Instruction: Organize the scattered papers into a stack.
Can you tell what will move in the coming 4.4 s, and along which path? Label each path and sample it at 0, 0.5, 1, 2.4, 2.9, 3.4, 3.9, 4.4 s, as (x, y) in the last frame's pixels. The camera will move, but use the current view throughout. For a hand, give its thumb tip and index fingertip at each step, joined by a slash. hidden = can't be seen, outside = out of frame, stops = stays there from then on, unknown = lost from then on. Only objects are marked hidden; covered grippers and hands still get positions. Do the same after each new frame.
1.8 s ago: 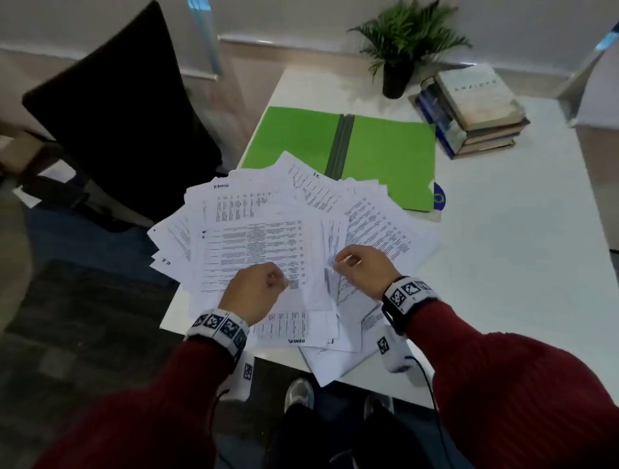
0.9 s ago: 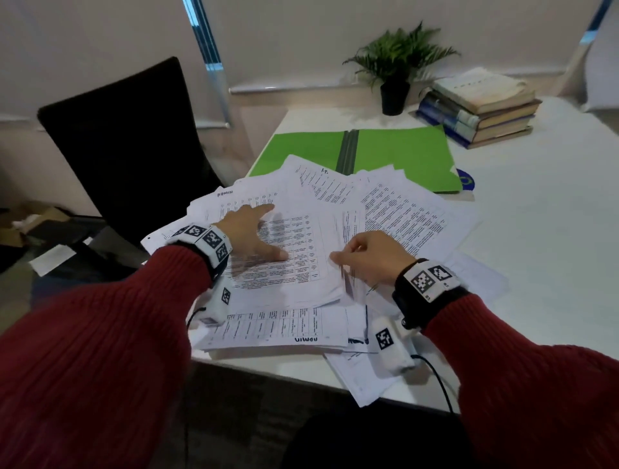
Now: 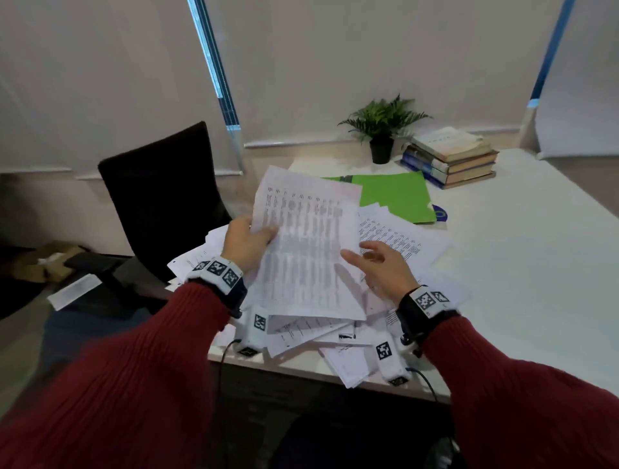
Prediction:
bunch of printed sheets: (306, 244) (358, 255) (357, 253) (327, 245) (341, 231) (421, 233) (488, 233) (506, 227)
bunch of printed sheets: hidden hidden hidden hidden hidden (296, 288) (302, 293) (324, 262)
left hand: (274, 226)/(276, 222) (285, 276)/(260, 242) (257, 230)/(245, 236) (308, 219)/(301, 222) (294, 219)/(291, 218) (288, 252)/(261, 253) (272, 267)/(254, 268) (285, 229)/(283, 233)
right hand: (343, 251)/(357, 246) (380, 256)/(384, 243) (381, 259)/(384, 244) (374, 253)/(376, 248) (403, 228)/(401, 228) (441, 245)/(446, 228) (519, 250)/(530, 235) (395, 249)/(407, 239)

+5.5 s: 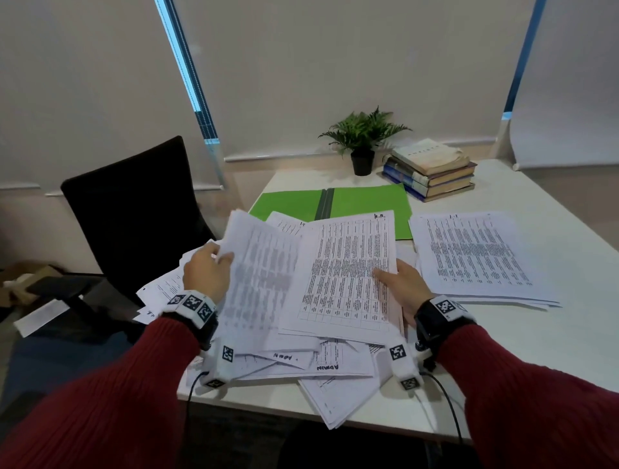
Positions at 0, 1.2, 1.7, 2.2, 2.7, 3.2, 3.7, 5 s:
bunch of printed sheets: (343, 276) (396, 252) (473, 251) (479, 253) stops
bunch of printed sheets: hidden (331, 285) (351, 274) (344, 243) (337, 275) (334, 277) (336, 287) (329, 287)
left hand: (229, 252)/(224, 258) (324, 271)/(280, 273) (306, 276)/(301, 279) (302, 262)/(305, 266) (265, 302)/(238, 303) (188, 215)/(184, 217) (293, 270)/(287, 274) (271, 262)/(267, 265)
right hand: (372, 269)/(373, 261) (430, 261)/(425, 247) (513, 256)/(515, 233) (385, 244)/(387, 254) (368, 285)/(370, 272) (367, 286)/(370, 269) (377, 241)/(375, 251) (368, 263)/(357, 264)

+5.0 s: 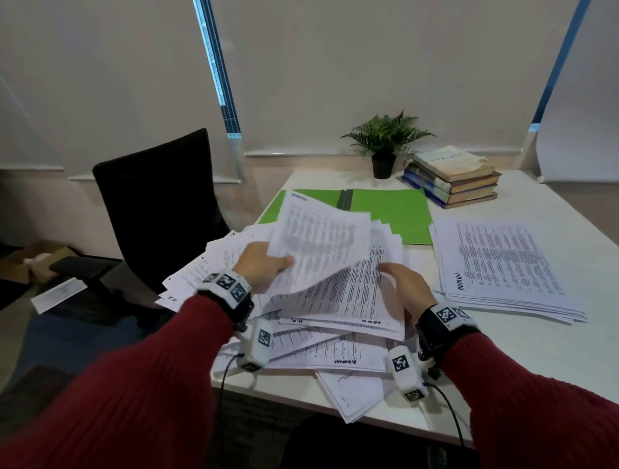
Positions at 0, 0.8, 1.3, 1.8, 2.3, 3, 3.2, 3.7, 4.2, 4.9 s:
bunch of printed sheets: (348, 285) (436, 243) (487, 261) stops
bunch of printed sheets: hidden (264, 267) (289, 240) (344, 261) (351, 270) (354, 276) (342, 267) (345, 273) (347, 271) (390, 245)
left hand: (292, 257)/(288, 259) (245, 282)/(228, 283) (262, 249)/(260, 247) (306, 262)/(293, 254) (261, 278)/(247, 281) (217, 187)/(217, 188) (282, 230)/(282, 231) (273, 279)/(235, 285) (208, 186)/(202, 189) (311, 250)/(283, 250)
right hand: (388, 265)/(376, 264) (479, 252)/(497, 218) (504, 248)/(522, 237) (365, 272)/(369, 256) (372, 275)/(375, 262) (378, 287)/(374, 269) (385, 257)/(385, 255) (372, 279)/(387, 259) (375, 285)/(372, 252) (406, 261)/(407, 255)

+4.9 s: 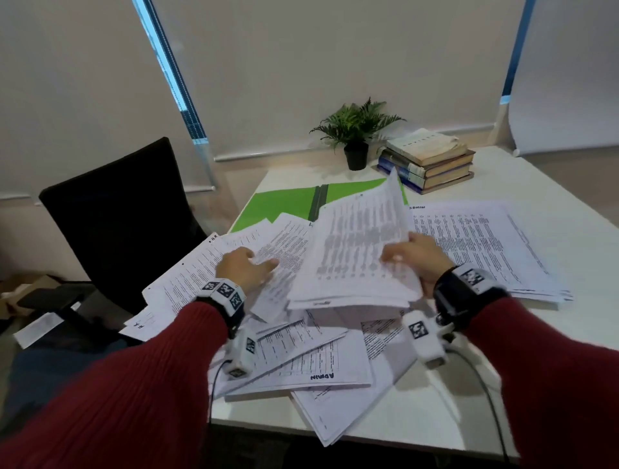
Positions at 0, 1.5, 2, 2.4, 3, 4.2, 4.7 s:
bunch of printed sheets: (360, 244) (464, 244) stops
bunch of printed sheets: (285, 261) (309, 282) (308, 277) (307, 284) (310, 282) (303, 297) (323, 263)
left hand: (282, 257)/(254, 259) (217, 273)/(237, 256) (231, 291)/(240, 272) (173, 157)/(169, 159) (278, 248)/(259, 248) (191, 200)/(196, 202) (279, 236)/(270, 241)
right hand: (380, 259)/(381, 252) (342, 276)/(344, 265) (342, 280)/(341, 273) (341, 283)/(343, 278) (335, 276)/(340, 260) (345, 282)/(338, 266) (349, 274)/(355, 247)

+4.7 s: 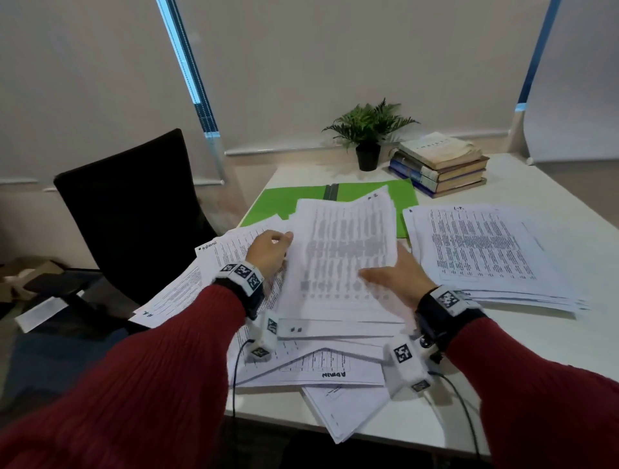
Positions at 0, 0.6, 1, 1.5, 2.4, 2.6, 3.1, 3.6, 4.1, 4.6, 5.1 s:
bunch of printed sheets: (343, 259) (476, 245) (491, 250) (491, 250) (491, 250) (491, 250) (491, 250) (491, 250) (491, 250) hidden hidden
bunch of printed sheets: hidden (286, 311) (287, 292) (343, 274) (355, 281) (352, 281) (352, 286) (339, 267) (410, 236) (476, 251) (491, 256)
bunch of printed sheets: hidden (364, 262) (364, 262) hidden hidden hidden hidden hidden (320, 273) (333, 261) (325, 256)
left hand: (291, 232)/(281, 237) (283, 284)/(248, 260) (262, 238)/(263, 240) (279, 235)/(262, 229) (262, 285)/(238, 269) (235, 244)/(222, 243) (225, 168)/(222, 168) (298, 229)/(280, 231) (320, 250)/(288, 282) (306, 256)/(299, 253) (296, 252)/(291, 246)
right hand: (361, 273)/(368, 246) (510, 263)/(523, 232) (447, 238)/(463, 209) (363, 273)/(370, 254) (376, 278)/(380, 263) (375, 281)/(380, 274) (377, 281)/(376, 262) (390, 230)/(388, 237) (441, 242)/(440, 227) (514, 262)/(525, 231) (384, 239)/(391, 247)

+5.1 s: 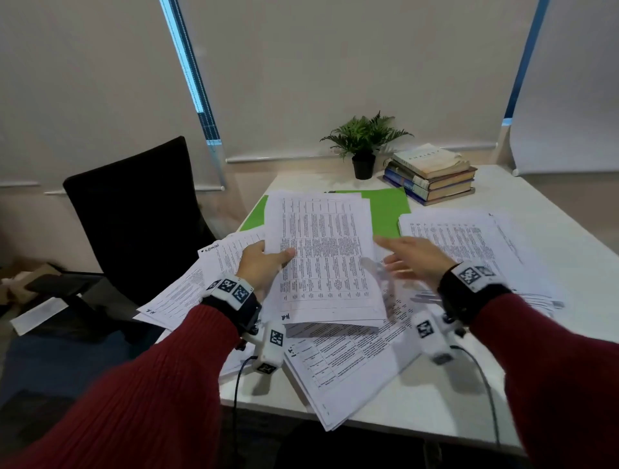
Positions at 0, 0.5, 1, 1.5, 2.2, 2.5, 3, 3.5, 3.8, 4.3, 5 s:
bunch of printed sheets: (321, 257) (329, 278) (327, 278) (328, 289) (375, 239) (429, 242) (459, 252) (466, 253) stops
bunch of printed sheets marked I.T.: (348, 348) (348, 348) (348, 348) (348, 348) (348, 348) (360, 338) (318, 267) (343, 275) (346, 280) stops
bunch of printed sheets: hidden hidden hidden hidden (213, 282) (213, 282) (213, 282) (213, 282) (228, 282) (263, 265) (238, 245)
left hand: (294, 254)/(290, 248) (241, 278)/(213, 292) (214, 241)/(211, 248) (229, 218)/(228, 217) (320, 287)/(286, 282) (327, 327)/(304, 303) (282, 269)/(274, 271) (309, 272)/(296, 272) (286, 298)/(251, 304) (237, 255)/(227, 249) (201, 229)/(200, 229)
right hand: (376, 242)/(383, 249) (352, 284)/(355, 270) (354, 285)/(357, 270) (357, 259)/(366, 256) (401, 253)/(407, 229) (464, 258)/(459, 240) (490, 261)/(513, 225) (363, 283)/(374, 262) (373, 287)/(383, 264) (374, 286)/(382, 263) (377, 288)/(387, 261)

